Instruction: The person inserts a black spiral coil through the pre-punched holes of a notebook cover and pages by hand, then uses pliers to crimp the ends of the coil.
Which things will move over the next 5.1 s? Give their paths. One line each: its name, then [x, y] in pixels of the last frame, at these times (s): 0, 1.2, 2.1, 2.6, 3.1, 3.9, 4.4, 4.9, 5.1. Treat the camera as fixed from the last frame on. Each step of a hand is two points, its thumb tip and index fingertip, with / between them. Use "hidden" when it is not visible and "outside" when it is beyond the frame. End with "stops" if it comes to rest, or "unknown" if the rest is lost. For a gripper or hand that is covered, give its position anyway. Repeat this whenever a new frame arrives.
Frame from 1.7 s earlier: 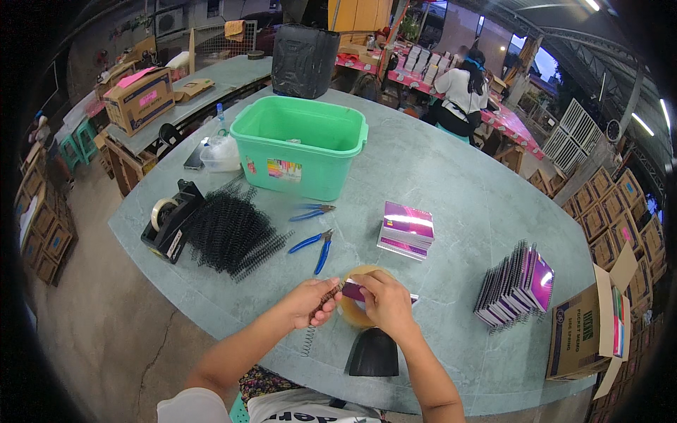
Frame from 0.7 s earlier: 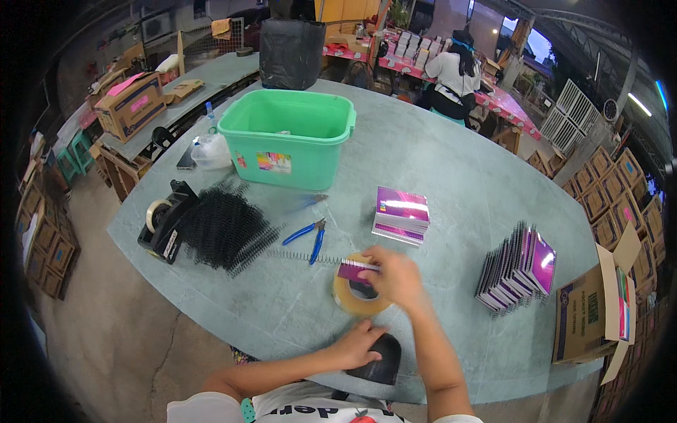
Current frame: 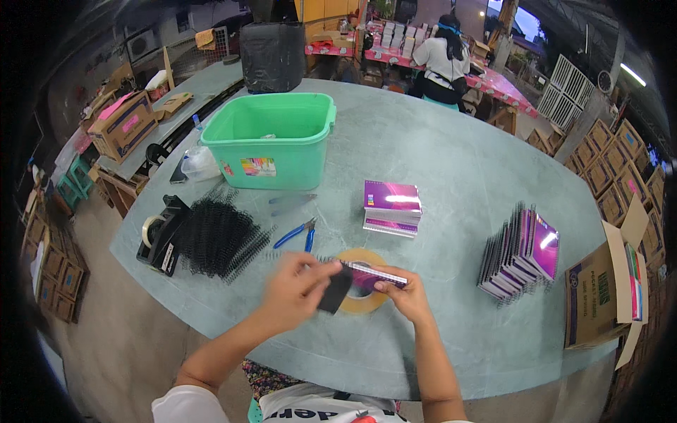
purple notebook: [370, 278] [365, 276] [376, 285] [349, 278] [567, 223] [546, 242] stops
purple notebook: [391, 196] [391, 196] [391, 196] [391, 196] [391, 196] [388, 196] [367, 269] [344, 281] [347, 275]
black spiral coil: [323, 260] [356, 270] [359, 275] [352, 271] [555, 219] [534, 236] stops
black rubber pad: [333, 289] [364, 304] [350, 353] stops
left hand: [319, 277]/[328, 258] [359, 289]/[368, 272] [375, 289]/[380, 275] [393, 298]/[398, 287] [369, 276]/[373, 260] [294, 304]/[293, 297] [354, 282]/[354, 268] [263, 266]/[257, 256] [268, 268]/[264, 257]
right hand: [373, 281]/[370, 269] [376, 292]/[365, 280] [378, 290]/[376, 283] [383, 294]/[378, 286] [546, 254]/[554, 240] [382, 215]/[380, 199] [390, 264]/[408, 249] [339, 282]/[342, 275] [342, 277]/[344, 270]

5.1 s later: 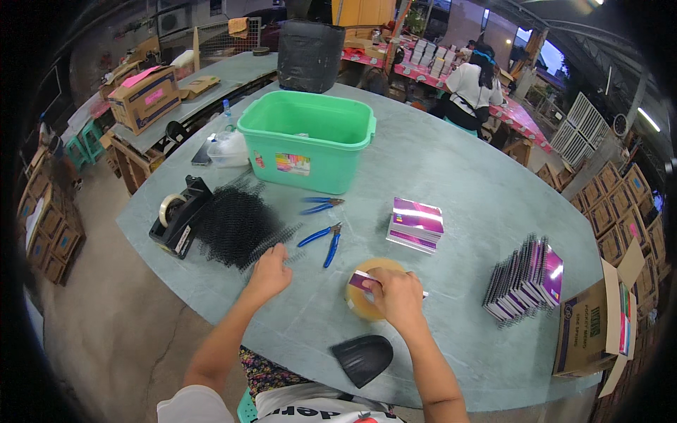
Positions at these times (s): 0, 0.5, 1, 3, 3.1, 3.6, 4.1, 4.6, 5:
purple notebook: [372, 283] [374, 290] [373, 290] [381, 292] [385, 292] [385, 296] [392, 300] [395, 306] [383, 294]
black spiral coil: [286, 260] [328, 290] [337, 285] [357, 278] [368, 280] [372, 285] [384, 293] [328, 274] [369, 286]
black rubber pad: [364, 358] [364, 358] [364, 358] [341, 271] [354, 282] [354, 272] [373, 288] [389, 312] [397, 322]
left hand: [290, 266]/[286, 255] [351, 290]/[346, 280] [353, 296]/[344, 277] [343, 293]/[356, 274] [345, 291]/[357, 271] [349, 284]/[356, 268] [365, 299]/[377, 285] [373, 307]/[391, 295] [384, 304]/[396, 291]
right hand: [368, 285]/[370, 278] [370, 289]/[369, 278] [373, 289]/[370, 277] [390, 301]/[389, 288] [390, 301]/[389, 288] [389, 304]/[389, 289] [387, 307]/[385, 293] stops

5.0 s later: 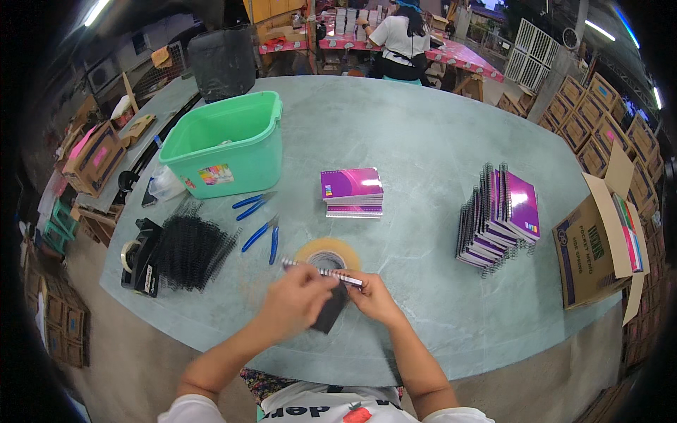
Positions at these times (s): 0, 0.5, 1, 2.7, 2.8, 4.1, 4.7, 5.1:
purple notebook: [332, 276] [321, 282] [340, 281] [399, 268] [411, 263] [514, 196] stops
purple notebook: [351, 183] [351, 183] [351, 183] [351, 183] [351, 183] [351, 183] [325, 244] [330, 275]
black spiral coil: [315, 271] [303, 279] [314, 276] [424, 272] [437, 264] [499, 193] stops
black rubber pad: [329, 307] [332, 345] stops
left hand: [322, 288]/[326, 272] [336, 329]/[338, 313] [344, 290]/[346, 272] [379, 298]/[397, 282] [383, 303]/[405, 290] [299, 295]/[302, 289] [298, 261]/[300, 251] [277, 271]/[274, 254]
right hand: [343, 292]/[332, 275] [334, 293]/[326, 270] [342, 290]/[337, 283] [429, 265]/[420, 244] [427, 268]/[422, 242] [422, 180]/[414, 154] [330, 261]/[327, 243] [318, 280]/[316, 271]

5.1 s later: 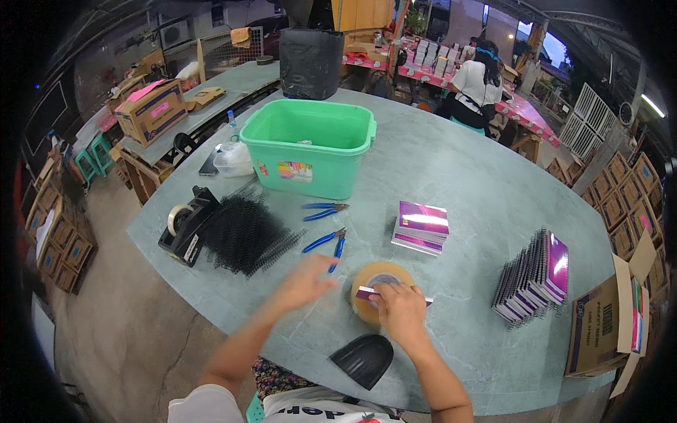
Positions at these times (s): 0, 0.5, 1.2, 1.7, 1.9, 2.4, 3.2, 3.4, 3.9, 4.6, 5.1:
black spiral coil: hidden [292, 256] [333, 289] [336, 278] [333, 279] [327, 272] [342, 270] [369, 278] [346, 280] [342, 283] [343, 284]
black rubber pad: [365, 360] [365, 360] [365, 360] [365, 360] [365, 360] [368, 361] [359, 318] [352, 272] [349, 344] stops
left hand: [332, 280]/[334, 264] [299, 259]/[291, 248] [350, 291]/[349, 277] [343, 282]/[344, 272] [343, 283]/[340, 274] [368, 353]/[375, 334] [342, 300]/[351, 280] [330, 262]/[330, 242] [340, 289]/[346, 278] [351, 289]/[335, 284] [359, 301]/[347, 287]
right hand: [375, 299]/[376, 290] [374, 293]/[375, 285] [373, 291]/[370, 277] [368, 287]/[367, 279] [365, 284]/[366, 275] [379, 294]/[379, 281] [395, 300]/[394, 285] [397, 301]/[395, 287] [401, 301]/[399, 285] [373, 299]/[376, 288] [373, 299]/[376, 290]

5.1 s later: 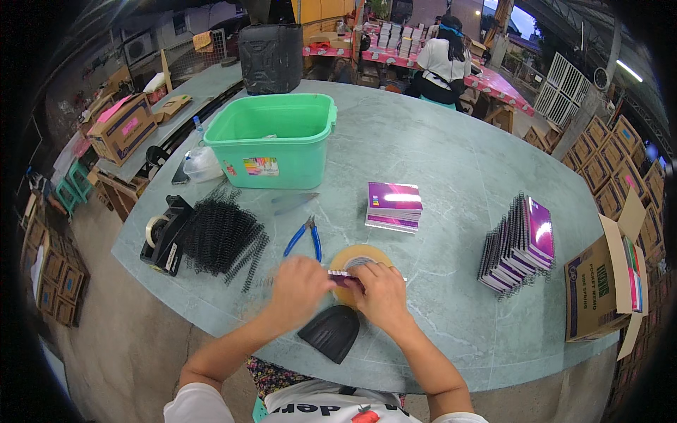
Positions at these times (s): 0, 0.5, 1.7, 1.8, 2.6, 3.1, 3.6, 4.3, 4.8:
purple notebook: [351, 280] [359, 280] [373, 283] [372, 282] [382, 285] [370, 286] [372, 280] [375, 281] [361, 275]
black spiral coil: [317, 273] [315, 260] [354, 276] [310, 268] [315, 257] [328, 272] [334, 263] [362, 273] [333, 260]
black rubber pad: [332, 333] [329, 317] [336, 271] [346, 291] [360, 295] [346, 336] [346, 336] [350, 276] [355, 348]
left hand: [335, 288]/[322, 275] [322, 300]/[339, 287] [320, 265]/[325, 246] [333, 288]/[346, 275] [352, 291]/[363, 273] [354, 284]/[359, 275] [363, 278]/[361, 271] [339, 273]/[345, 253] [362, 333]/[363, 316]
right hand: [350, 285]/[351, 275] [374, 285]/[373, 276] [375, 289]/[376, 278] [372, 290]/[371, 278] [375, 290]/[373, 277] [371, 288]/[369, 275] [372, 288]/[370, 277] [374, 285]/[371, 272] [371, 285]/[371, 269]

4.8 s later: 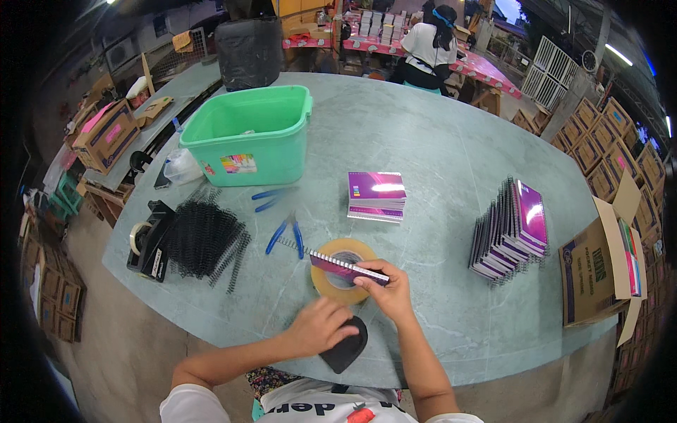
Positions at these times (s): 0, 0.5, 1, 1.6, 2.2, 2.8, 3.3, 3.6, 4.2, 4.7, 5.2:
purple notebook: [347, 269] [353, 274] [351, 278] [350, 278] [344, 273] [367, 278] [359, 282] stops
black spiral coil: [317, 255] [318, 266] [311, 269] [323, 272] [318, 260] [306, 251] [352, 277] [329, 267] [325, 268] [326, 270] [335, 271]
black rubber pad: [344, 345] [342, 338] [342, 338] [342, 338] [345, 352] [351, 294] [350, 337] stops
left hand: [351, 329]/[351, 312] [345, 280]/[344, 270] [340, 281]/[337, 270] [339, 287]/[333, 273] [351, 331]/[357, 313] [341, 278]/[348, 263] [356, 292]/[354, 282] [353, 282]/[357, 272] [343, 290]/[339, 274] [346, 289]/[346, 275] [353, 286]/[355, 271]

